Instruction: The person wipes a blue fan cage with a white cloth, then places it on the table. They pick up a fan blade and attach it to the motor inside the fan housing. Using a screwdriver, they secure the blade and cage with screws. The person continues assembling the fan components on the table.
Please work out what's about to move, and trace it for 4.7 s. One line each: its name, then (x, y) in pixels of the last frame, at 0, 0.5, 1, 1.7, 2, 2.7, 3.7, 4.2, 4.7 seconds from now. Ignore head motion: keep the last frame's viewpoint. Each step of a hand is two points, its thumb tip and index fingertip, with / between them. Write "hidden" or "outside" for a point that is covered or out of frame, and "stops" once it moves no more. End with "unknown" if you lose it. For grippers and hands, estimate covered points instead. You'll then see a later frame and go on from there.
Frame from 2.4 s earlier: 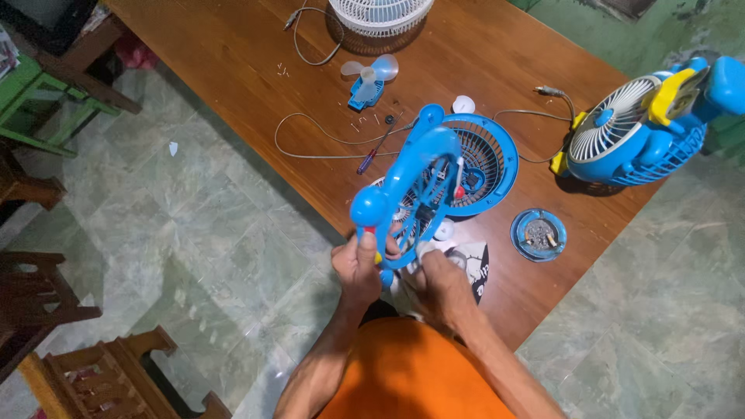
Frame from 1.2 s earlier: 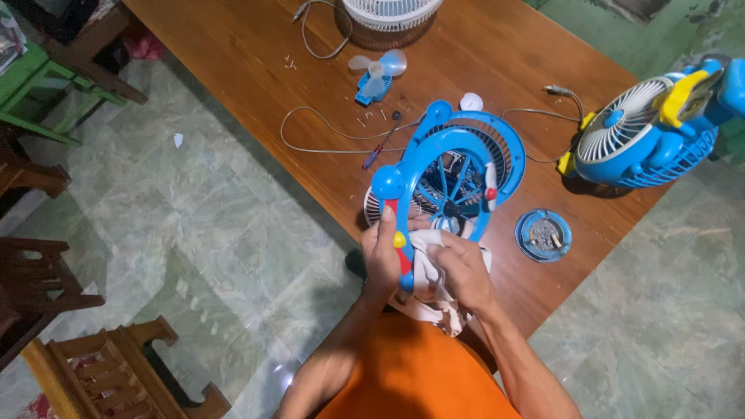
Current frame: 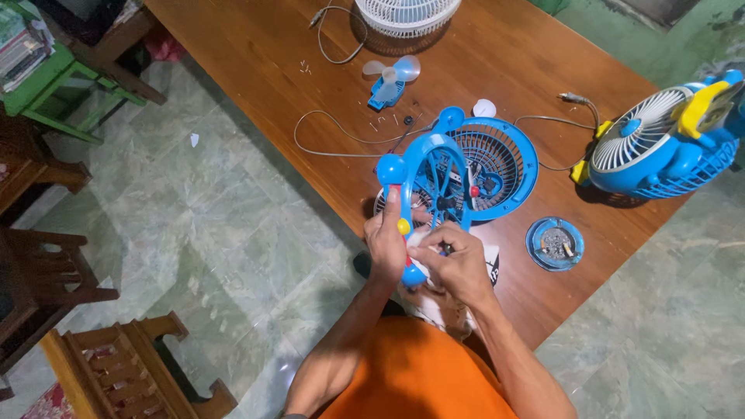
blue cartoon-face fan cage: (427, 200) (413, 187) (414, 195) (409, 173) (406, 177) (401, 180) (394, 202) (391, 196) (382, 187)
white patterned cloth: (436, 291) (436, 290) (434, 290) (454, 280) (468, 276) (441, 281) (445, 284) (443, 283) (465, 285)
left hand: (390, 193)/(416, 200) (347, 185)/(379, 185) (343, 199)/(375, 194) (351, 204)/(385, 198) (358, 209)/(394, 203) (339, 195)/(401, 207) (373, 216)/(396, 213) (370, 224)/(400, 220) (368, 211)/(398, 223)
right hand: (413, 254)/(420, 252) (444, 261)/(443, 255) (432, 261)/(435, 256) (425, 252)/(428, 243) (424, 249)/(434, 243) (456, 235)/(462, 223) (473, 238)/(471, 222) (466, 237)/(473, 219) (436, 266)/(437, 249)

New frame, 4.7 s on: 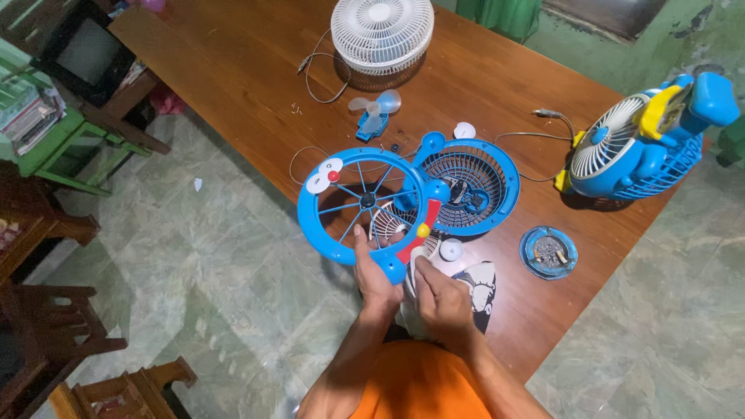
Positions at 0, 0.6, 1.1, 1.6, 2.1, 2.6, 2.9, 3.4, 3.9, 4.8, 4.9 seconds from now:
blue cartoon-face fan cage: (364, 207) (381, 195) (398, 186) (390, 181) (382, 178) (392, 177) (414, 187) (429, 191) (436, 188) (445, 197) (447, 197)
white patterned cloth: (448, 291) (433, 290) (442, 277) (444, 271) (436, 275) (435, 279) (437, 286) (432, 296) (441, 276) (433, 291) (435, 297)
left hand: (353, 231)/(383, 240) (345, 243)/(403, 236) (372, 231)/(424, 233) (374, 237)/(420, 230) (352, 250)/(412, 226) (337, 256)/(401, 240) (352, 258)/(394, 240) (366, 253)/(405, 247) (370, 240)/(410, 240) (395, 240)/(416, 236) (391, 239)/(418, 236)
right hand: (419, 276)/(418, 259) (415, 272)/(404, 259) (416, 278)/(410, 260) (410, 269)/(421, 254) (430, 263)/(432, 255) (460, 242)/(463, 231) (431, 249)/(432, 240) (433, 259)/(432, 255) (423, 258)/(421, 254) (420, 245)/(421, 245) (419, 249)/(422, 249)

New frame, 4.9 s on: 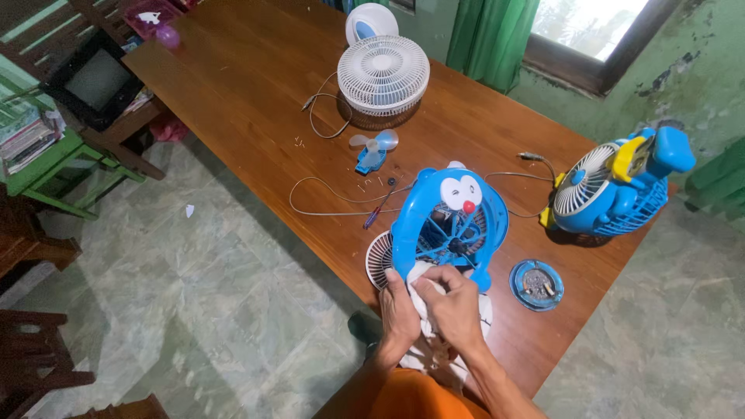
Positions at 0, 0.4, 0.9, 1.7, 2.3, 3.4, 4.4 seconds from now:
blue cartoon-face fan cage: (443, 230) (439, 235) (450, 232) (449, 234) (438, 251) (436, 258) (446, 242)
white patterned cloth: (433, 326) (435, 324) (439, 309) (439, 321) (436, 316) (477, 312) (456, 312)
left hand: (391, 269)/(416, 267) (398, 277)/(426, 271) (415, 280)/(429, 295) (432, 298)/(426, 301) (385, 254)/(412, 253) (404, 253)/(442, 251) (416, 229)/(455, 246)
right hand: (418, 279)/(421, 279) (414, 280)/(423, 281) (413, 260)/(436, 258) (419, 253)/(442, 274) (412, 284)/(432, 282) (433, 254)/(446, 267) (437, 261)/(446, 268)

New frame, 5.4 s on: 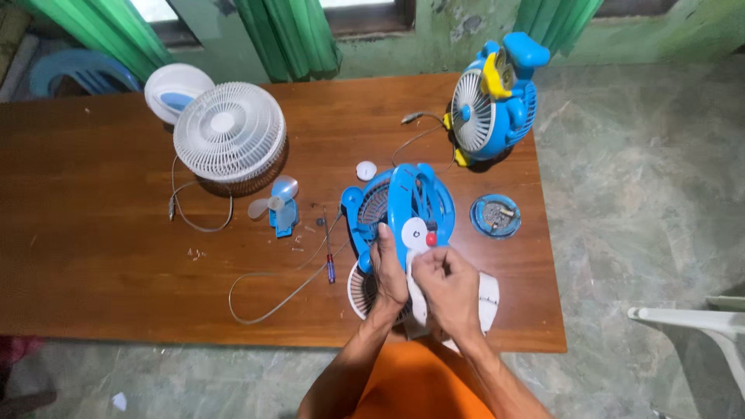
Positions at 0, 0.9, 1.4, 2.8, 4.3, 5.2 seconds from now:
blue cartoon-face fan cage: (416, 223) (397, 204) (414, 221) (407, 213) (398, 204) (393, 206)
white patterned cloth: (433, 305) (423, 281) (426, 283) (422, 272) (419, 277) (414, 281)
left hand: (378, 224)/(413, 223) (379, 212)/(400, 220) (374, 194)/(406, 194) (380, 195)/(408, 206) (373, 211)/(398, 218) (350, 204)/(383, 199)
right hand: (416, 260)/(419, 264) (420, 246)/(423, 247) (422, 255)/(427, 248) (425, 231)/(427, 225) (411, 248)/(420, 255) (402, 261)/(406, 267)

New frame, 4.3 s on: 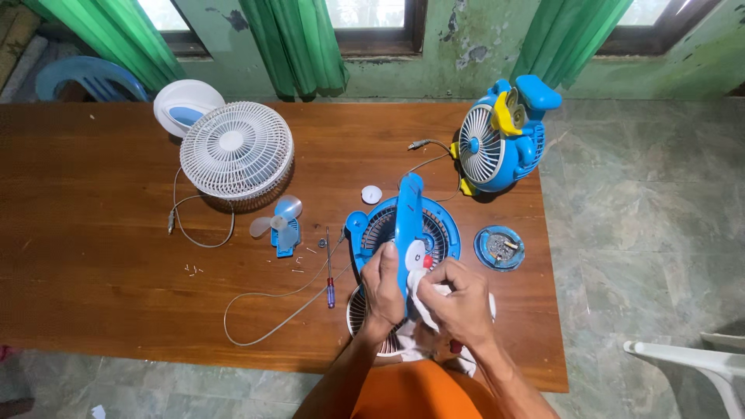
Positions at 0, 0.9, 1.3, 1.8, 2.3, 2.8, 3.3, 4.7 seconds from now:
blue cartoon-face fan cage: (411, 239) (405, 239) (407, 232) (400, 232) (419, 246) (421, 251) (417, 241) (387, 253)
white patterned cloth: (428, 314) (423, 318) (431, 310) (429, 308) (451, 315) (453, 320) (447, 306) (446, 320)
left hand: (386, 246)/(410, 252) (361, 236)/(394, 232) (327, 238)/(367, 223) (323, 243)/(369, 231) (369, 277)/(407, 269) (353, 261)/(392, 268) (362, 271)/(402, 266) (326, 209)/(366, 211)
right hand: (422, 284)/(430, 291) (411, 296)/(415, 303) (443, 266)/(438, 277) (436, 268)/(423, 271) (437, 254)/(441, 257) (435, 264)/(443, 266) (470, 249)/(451, 254) (457, 258)/(441, 254)

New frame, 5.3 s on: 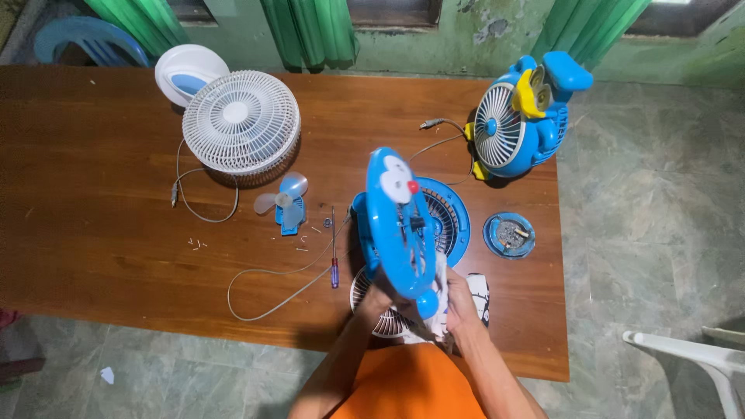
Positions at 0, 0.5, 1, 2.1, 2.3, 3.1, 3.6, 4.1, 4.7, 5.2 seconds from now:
blue cartoon-face fan cage: (403, 227) (370, 232) (386, 217) (407, 207) (400, 210) (404, 209) (399, 217) (408, 228) (409, 229) (400, 244)
white patterned cloth: (440, 303) (434, 306) (438, 301) (424, 305) (428, 303) (431, 303) (427, 306) (435, 316) (437, 311) (446, 307)
left hand: (405, 245)/(409, 227) (400, 245)/(411, 239) (396, 240)/(405, 241) (407, 236)/(415, 248) (405, 234)/(413, 249) (404, 248)/(412, 254) (402, 234)/(418, 239) (411, 242)/(416, 249) (414, 244)/(424, 263) (400, 238)/(435, 279)
right hand: (434, 264)/(419, 261) (421, 270)/(406, 276) (429, 261)/(428, 250) (419, 272)/(414, 267) (418, 281)/(416, 271) (416, 281)/(419, 271) (409, 290)/(408, 279) (444, 282)/(429, 261) (448, 253)/(443, 237) (450, 240)/(460, 224)

